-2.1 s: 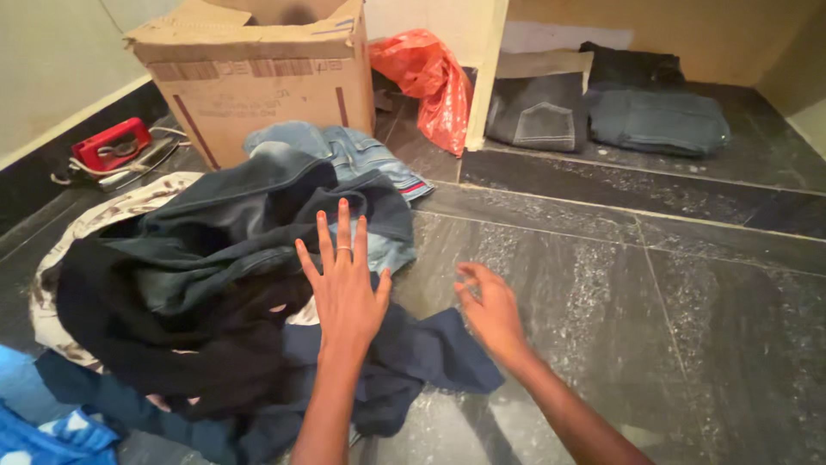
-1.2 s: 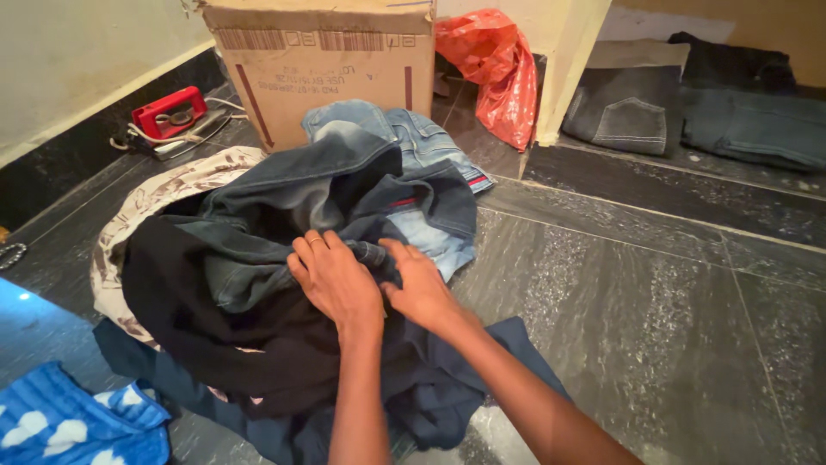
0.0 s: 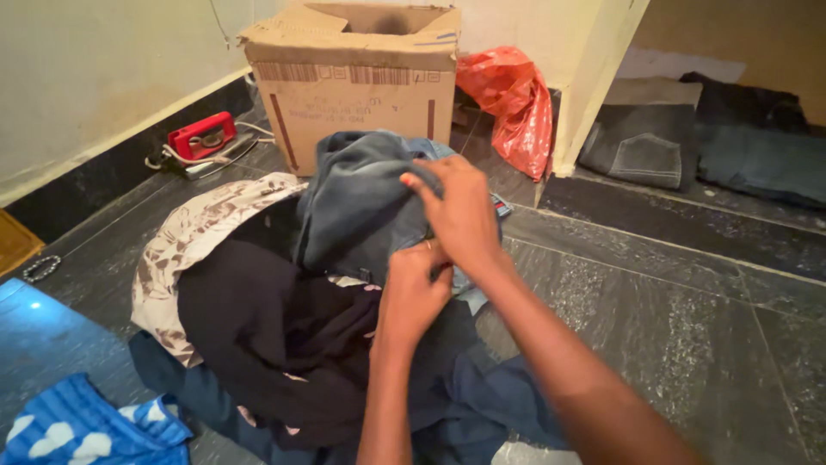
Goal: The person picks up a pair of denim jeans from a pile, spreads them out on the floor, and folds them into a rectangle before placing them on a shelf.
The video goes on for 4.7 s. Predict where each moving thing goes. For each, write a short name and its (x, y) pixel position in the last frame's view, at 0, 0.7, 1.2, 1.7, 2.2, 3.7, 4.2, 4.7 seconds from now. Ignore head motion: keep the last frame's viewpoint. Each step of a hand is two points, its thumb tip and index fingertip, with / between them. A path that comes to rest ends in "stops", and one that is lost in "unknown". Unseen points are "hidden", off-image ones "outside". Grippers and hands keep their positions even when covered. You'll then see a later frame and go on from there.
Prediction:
dark blue faded denim jeans: (374, 207) (687, 131) hidden hidden hidden hidden hidden outside
left hand: (443, 266)/(454, 254) (556, 229)/(541, 114) outside outside unknown
right hand: (405, 179)/(416, 160) outside unknown

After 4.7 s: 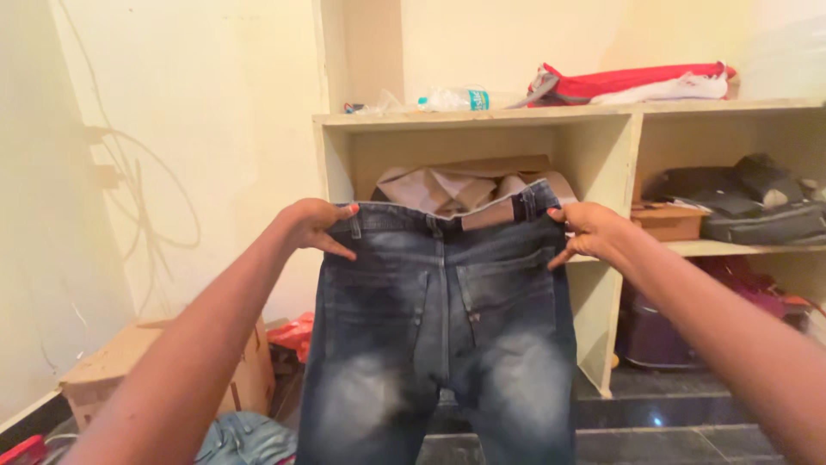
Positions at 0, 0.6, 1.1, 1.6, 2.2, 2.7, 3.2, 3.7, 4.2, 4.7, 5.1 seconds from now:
dark blue faded denim jeans: (443, 342) (448, 300) outside (454, 417) outside outside outside outside outside stops
left hand: (363, 195)/(350, 218) (317, 231)/(333, 226) outside (355, 445)/(358, 418) outside outside outside outside outside outside outside
right hand: (548, 206)/(540, 211) (581, 211)/(565, 198) outside (571, 400)/(561, 387) outside outside outside outside outside outside outside

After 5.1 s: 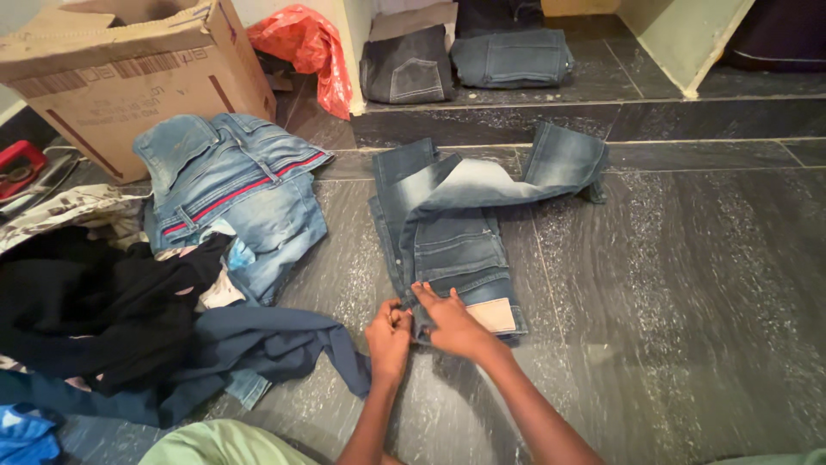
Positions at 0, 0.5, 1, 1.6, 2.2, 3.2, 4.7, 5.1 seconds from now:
dark blue faded denim jeans: (458, 229) (463, 227) (484, 220) (562, 257) (564, 255) (527, 253) (483, 268) (475, 265)
left hand: (407, 311)/(402, 301) (403, 316)/(403, 303) (401, 307)/(413, 299) (420, 288)/(406, 286) (430, 270)/(430, 282) (306, 217)/(309, 211) (225, 249)/(170, 254) (202, 229)/(159, 185)
right hand: (430, 329)/(418, 284) (413, 343)/(415, 293) (524, 321)/(512, 292) (591, 290)/(603, 256) (585, 295)/(590, 268) (579, 291)/(588, 274) (585, 296)/(600, 272) (588, 297)/(599, 273)

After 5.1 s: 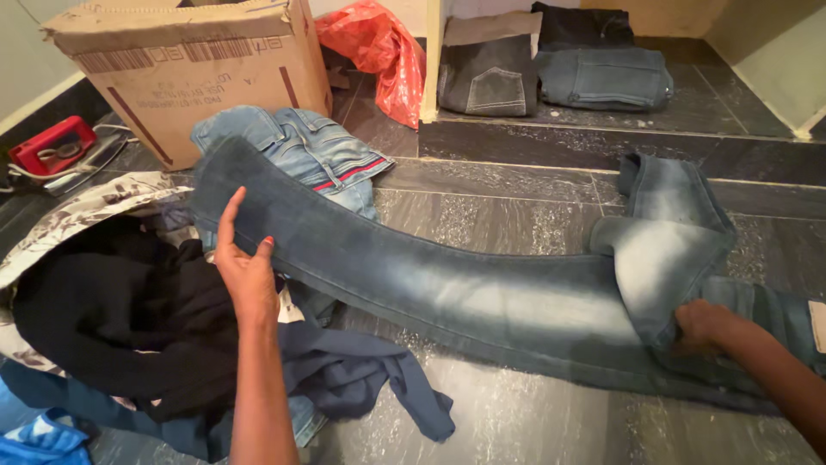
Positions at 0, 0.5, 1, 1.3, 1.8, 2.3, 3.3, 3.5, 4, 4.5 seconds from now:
dark blue faded denim jeans: (568, 310) (572, 305) (576, 312) (581, 315) (585, 312) (583, 316) (572, 306) (578, 313) (571, 311) (574, 306)
left hand: (277, 242)/(240, 191) (290, 273)/(258, 245) (427, 281)/(395, 247) (463, 298)/(449, 261) (512, 308)/(491, 261) (496, 294)/(476, 255) (761, 316)/(744, 295) (733, 301)/(702, 282) (648, 283)/(642, 258) (531, 318)/(493, 277)
right hand: (674, 352)/(685, 325) (674, 349)/(687, 324) (678, 351)/(686, 323) (675, 354)/(682, 324) (669, 348)/(679, 325) (667, 357)/(674, 326) (646, 323)/(654, 268) (645, 330)/(650, 293) (678, 353)/(645, 290) (669, 359)/(638, 281)

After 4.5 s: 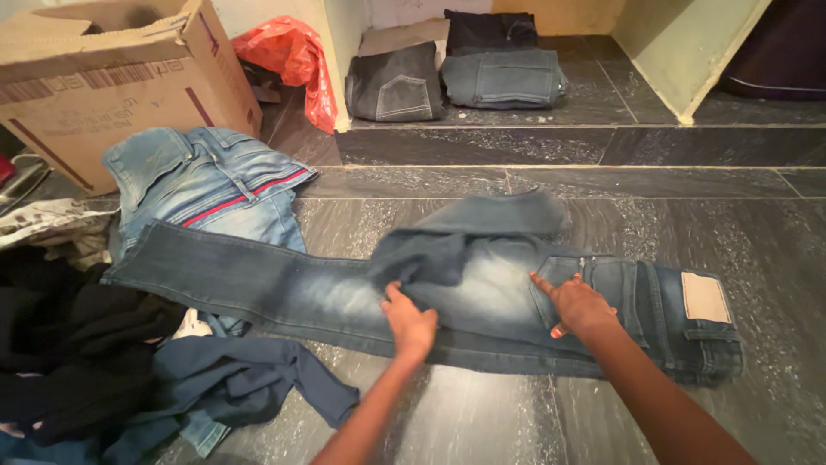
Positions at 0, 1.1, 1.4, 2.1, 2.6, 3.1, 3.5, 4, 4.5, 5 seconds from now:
dark blue faded denim jeans: (471, 297) (448, 301) (443, 292) (420, 300) (415, 293) (414, 297) (408, 301) stops
left hand: (431, 312)/(395, 276) (386, 286)/(399, 263) (337, 267)/(323, 240) (325, 297)/(297, 250) (300, 290)/(285, 238) (281, 277)/(277, 247) (242, 261)/(209, 243) (220, 267)/(193, 251) (222, 268)/(196, 257) (221, 278)/(153, 259)
right hand: (558, 339)/(531, 269) (560, 321)/(506, 262) (562, 323)/(509, 261) (560, 325)/(514, 265) (562, 334)/(513, 268) (564, 333)/(515, 268) (568, 329)/(517, 266) (567, 333)/(512, 266) (566, 334)/(512, 264) (564, 327)/(514, 260)

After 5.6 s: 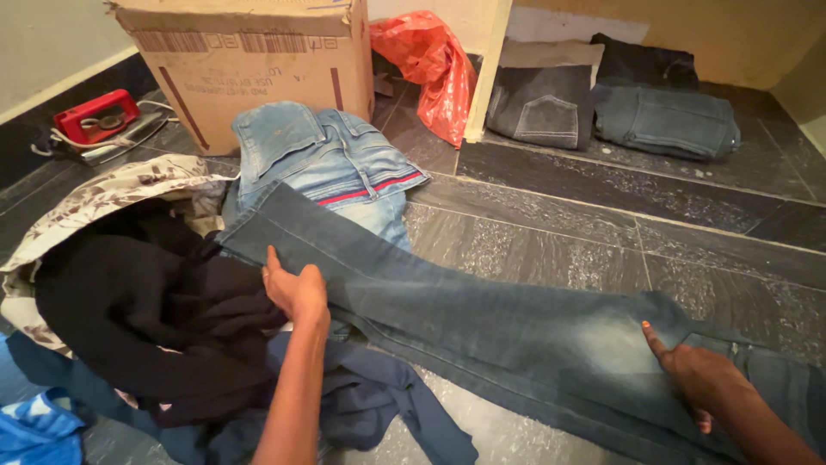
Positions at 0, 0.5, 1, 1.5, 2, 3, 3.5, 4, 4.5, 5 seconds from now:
dark blue faded denim jeans: (529, 342) (531, 344) (530, 343) (535, 346) (535, 341) (541, 346) (545, 347) (547, 351) stops
left hand: (310, 271)/(267, 247) (332, 283)/(299, 246) (391, 282)/(380, 248) (443, 343)/(438, 282) (476, 355)/(495, 317) (501, 372)/(525, 352) (499, 379)/(521, 355) (492, 379)/(499, 379) (497, 392)/(509, 382) (504, 393)/(515, 381)
right hand: (713, 418)/(647, 322) (713, 425)/(645, 321) (714, 417)/(645, 321) (715, 418)/(646, 321) (678, 377)/(651, 323) (639, 412)/(620, 352) (645, 422)/(624, 374) (650, 425)/(645, 396) (643, 430)/(636, 408) (654, 430)/(646, 404)

